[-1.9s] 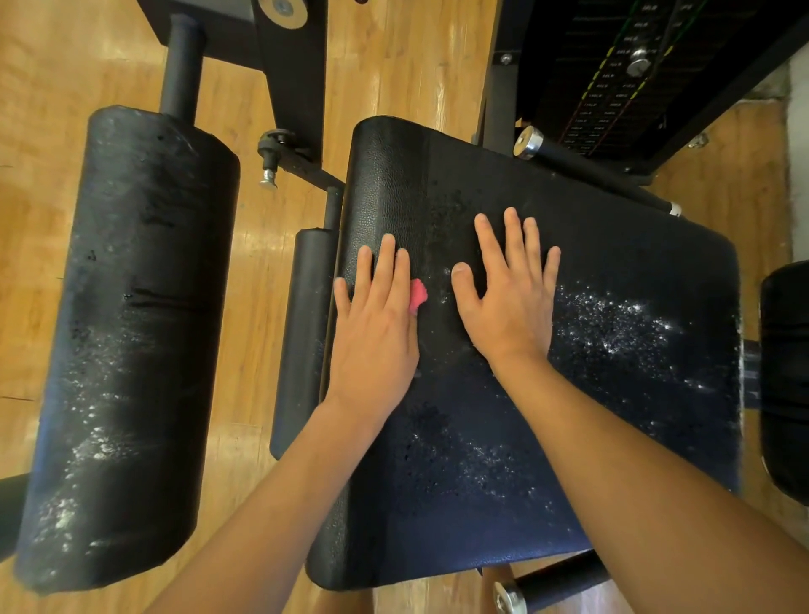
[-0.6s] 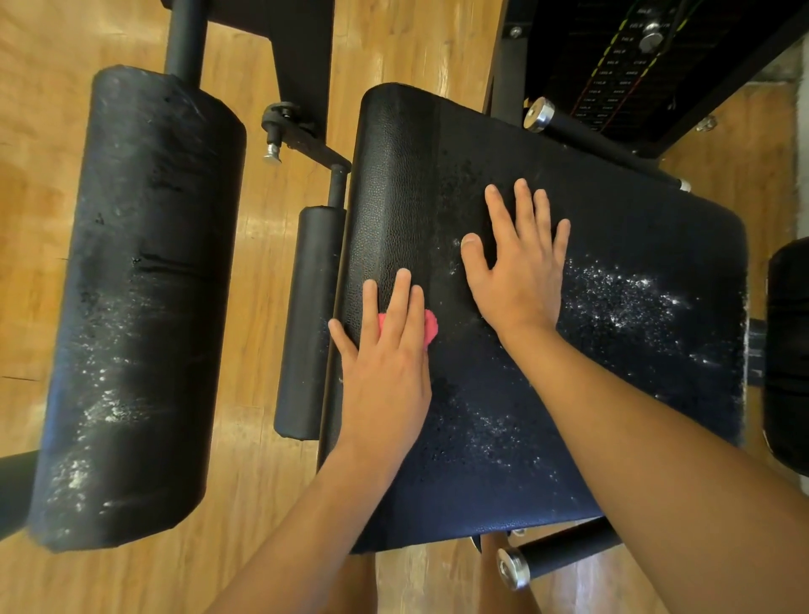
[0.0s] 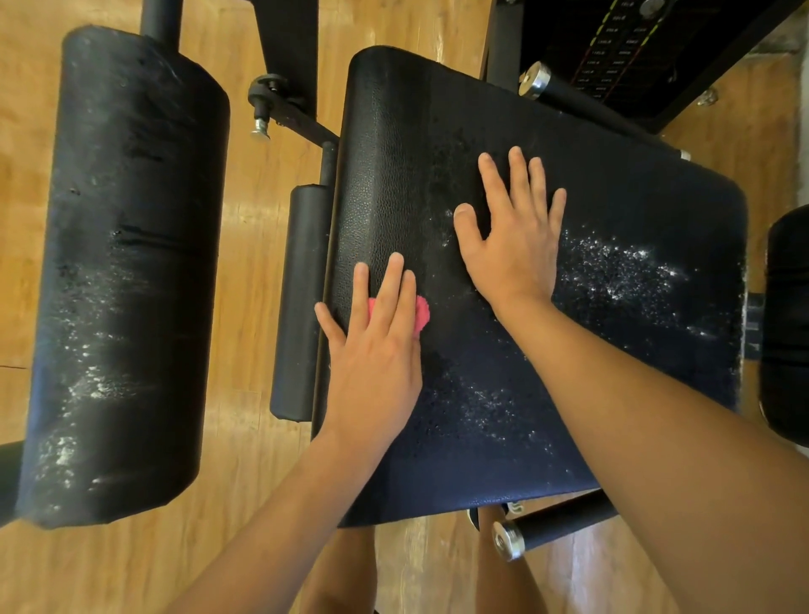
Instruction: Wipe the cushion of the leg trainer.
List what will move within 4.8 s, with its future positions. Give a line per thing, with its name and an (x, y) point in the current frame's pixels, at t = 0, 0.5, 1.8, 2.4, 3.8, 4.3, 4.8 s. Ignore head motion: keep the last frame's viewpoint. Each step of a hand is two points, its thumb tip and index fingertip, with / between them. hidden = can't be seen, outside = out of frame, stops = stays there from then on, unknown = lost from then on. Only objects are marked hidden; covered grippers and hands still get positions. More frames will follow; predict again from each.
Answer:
pink and grey cleaning cloth: (417, 314) (419, 308) (410, 418) (408, 424) (455, 278) (451, 102) (443, 68)
left hand: (406, 328)/(401, 268) (409, 321)/(403, 265) (398, 437)/(397, 377) (394, 439)/(392, 378) (450, 291)/(431, 239) (440, 117)/(430, 64) (433, 81)/(422, 40)
right hand: (469, 202)/(493, 155) (469, 202)/(492, 153) (470, 203)/(491, 157) (498, 314)/(501, 263) (501, 318)/(504, 269) stops

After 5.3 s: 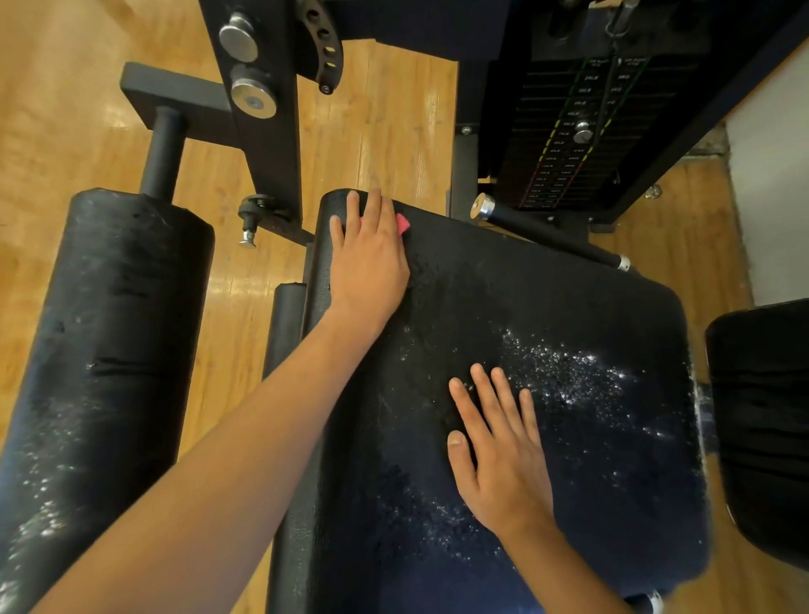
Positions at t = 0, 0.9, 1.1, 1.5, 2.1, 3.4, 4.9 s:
pink and grey cleaning cloth: (401, 225) (398, 220) (401, 221) (396, 265) (397, 313) (399, 327) (391, 421)
left hand: (394, 231)/(381, 196) (389, 225)/(381, 192) (390, 229)/(383, 195) (387, 271)/(378, 236) (388, 313)/(382, 269) (394, 327)/(385, 284) (392, 417)/(383, 370)

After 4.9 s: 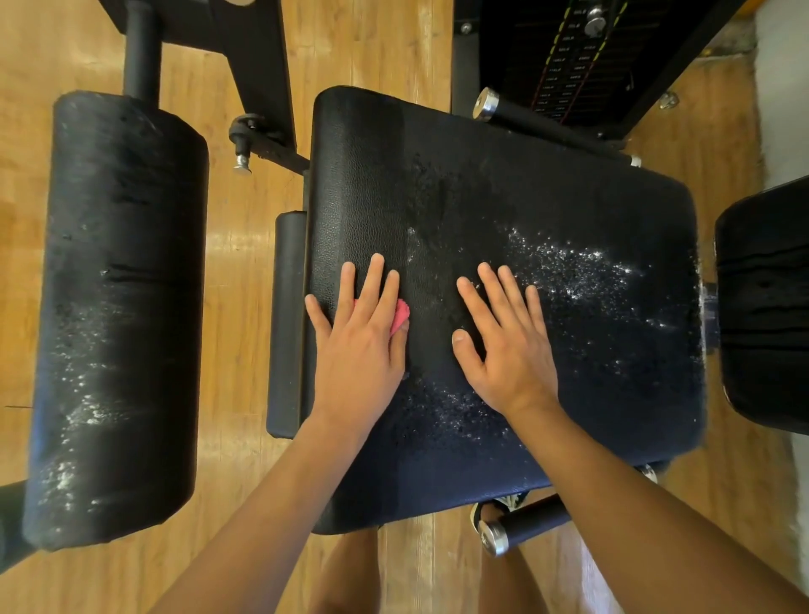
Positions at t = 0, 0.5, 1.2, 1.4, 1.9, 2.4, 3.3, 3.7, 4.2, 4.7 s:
pink and grey cleaning cloth: (399, 315) (400, 337) (404, 356) (406, 333) (404, 373) (404, 368) (384, 448) (384, 448) (400, 416) (430, 281)
left hand: (401, 313)/(389, 271) (396, 339)/(383, 292) (396, 364)/(386, 312) (399, 340)/(388, 289) (395, 374)/(386, 323) (397, 371)/(381, 319) (367, 358)/(365, 308) (366, 309)/(364, 265) (367, 263)/(363, 224) (371, 192)/(361, 151)
right hand: (464, 325)/(469, 276) (464, 325)/(469, 275) (463, 325)/(469, 275) (464, 324)/(470, 274) (465, 323)/(470, 274) (463, 321)/(469, 273) (460, 331)/(467, 284) (402, 443)/(408, 400) (394, 431)/(396, 383) (432, 294)/(434, 246)

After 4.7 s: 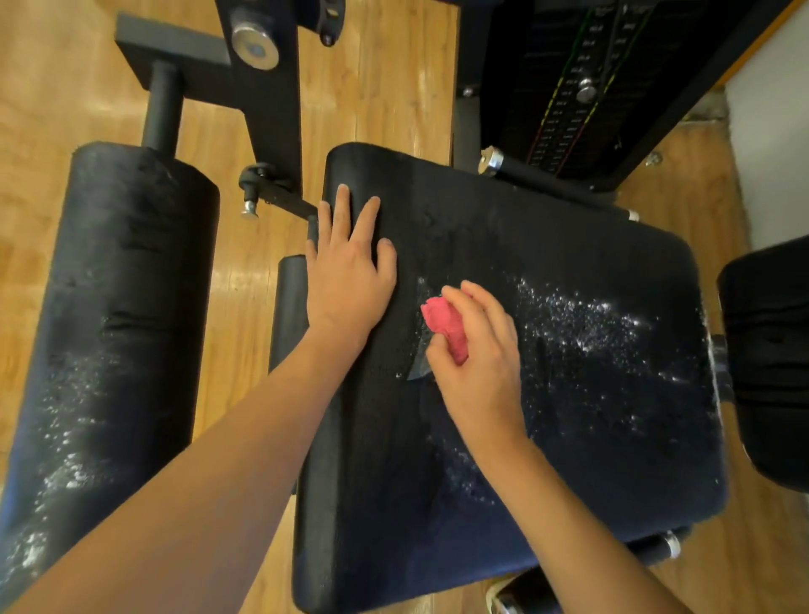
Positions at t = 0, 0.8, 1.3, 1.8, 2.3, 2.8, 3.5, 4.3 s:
pink and grey cleaning cloth: (441, 329) (438, 192) (424, 175) (422, 182) (417, 163) (419, 204) (421, 220) (419, 229)
right hand: (443, 343)/(446, 295) (428, 183)/(433, 160) (419, 167)/(422, 153) (425, 184)/(435, 148) (420, 163)/(430, 135) (423, 205)/(428, 166) (422, 221)/(435, 183) (420, 232)/(435, 194)

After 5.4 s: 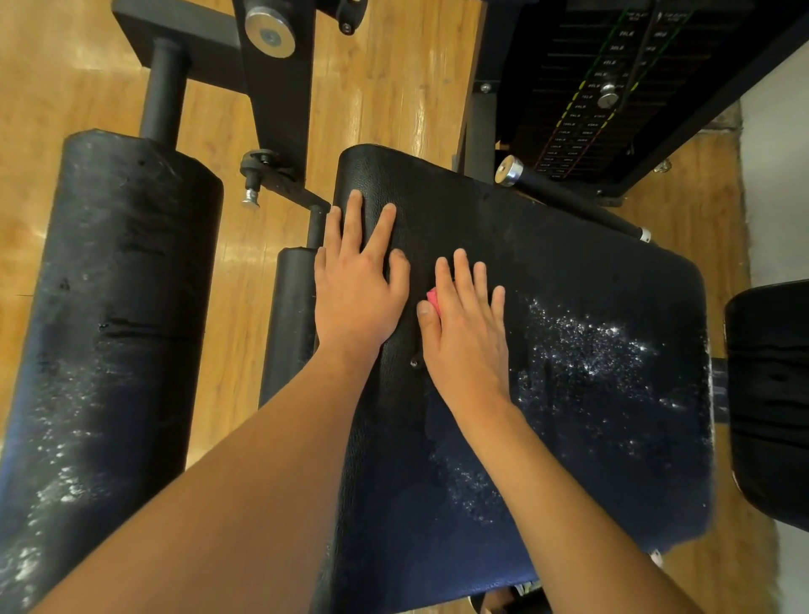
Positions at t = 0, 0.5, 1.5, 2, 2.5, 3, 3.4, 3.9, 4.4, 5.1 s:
pink and grey cleaning cloth: (434, 300) (429, 333) (425, 331) (426, 373) (429, 400) (428, 394) (424, 428) (424, 454) (424, 461) (420, 501)
left hand: (390, 249)/(382, 204) (391, 250)/(383, 205) (390, 250)/(382, 206) (392, 249)/(384, 206) (393, 249)/(384, 207) (415, 260)/(408, 218) (417, 260)/(409, 215) (419, 263)/(408, 216) stops
right hand: (428, 299)/(446, 255) (427, 330)/(449, 285) (424, 332)/(446, 290) (425, 375)/(446, 329) (430, 400)/(451, 353) (428, 394)/(453, 348) (425, 433)/(448, 386) (425, 457)/(447, 408) (424, 464)/(446, 416) (421, 500)/(440, 451)

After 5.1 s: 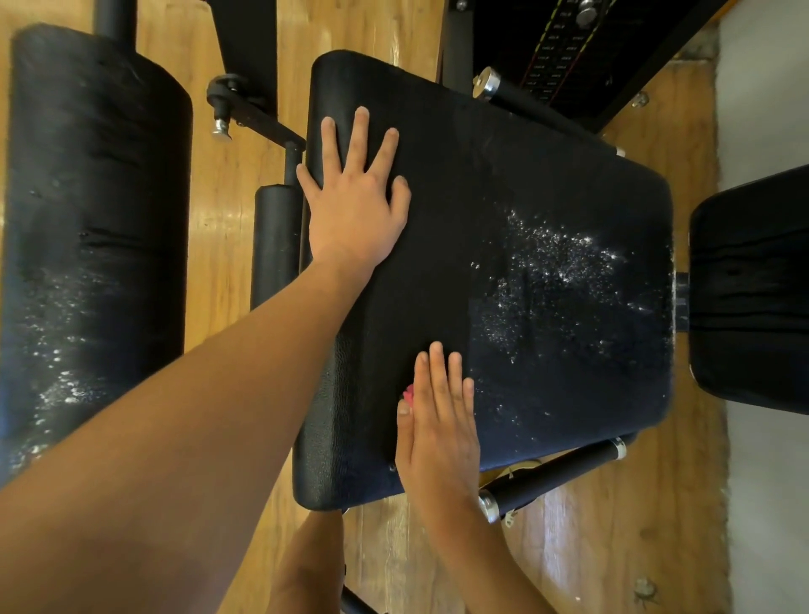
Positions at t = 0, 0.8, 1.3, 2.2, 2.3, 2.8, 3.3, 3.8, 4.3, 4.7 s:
pink and grey cleaning cloth: (410, 396) (441, 310) (455, 133) (429, 87) (430, 92) (427, 107) (425, 142) (432, 173) (431, 164) (430, 178)
right hand: (410, 395)/(426, 353) (440, 311)/(454, 272) (458, 129)/(472, 92) (433, 84)/(439, 46) (433, 90)/(439, 51) (432, 105)/(439, 65) (429, 142)/(435, 98) (434, 172)/(443, 128) (436, 162)/(450, 121) (433, 178)/(447, 137)

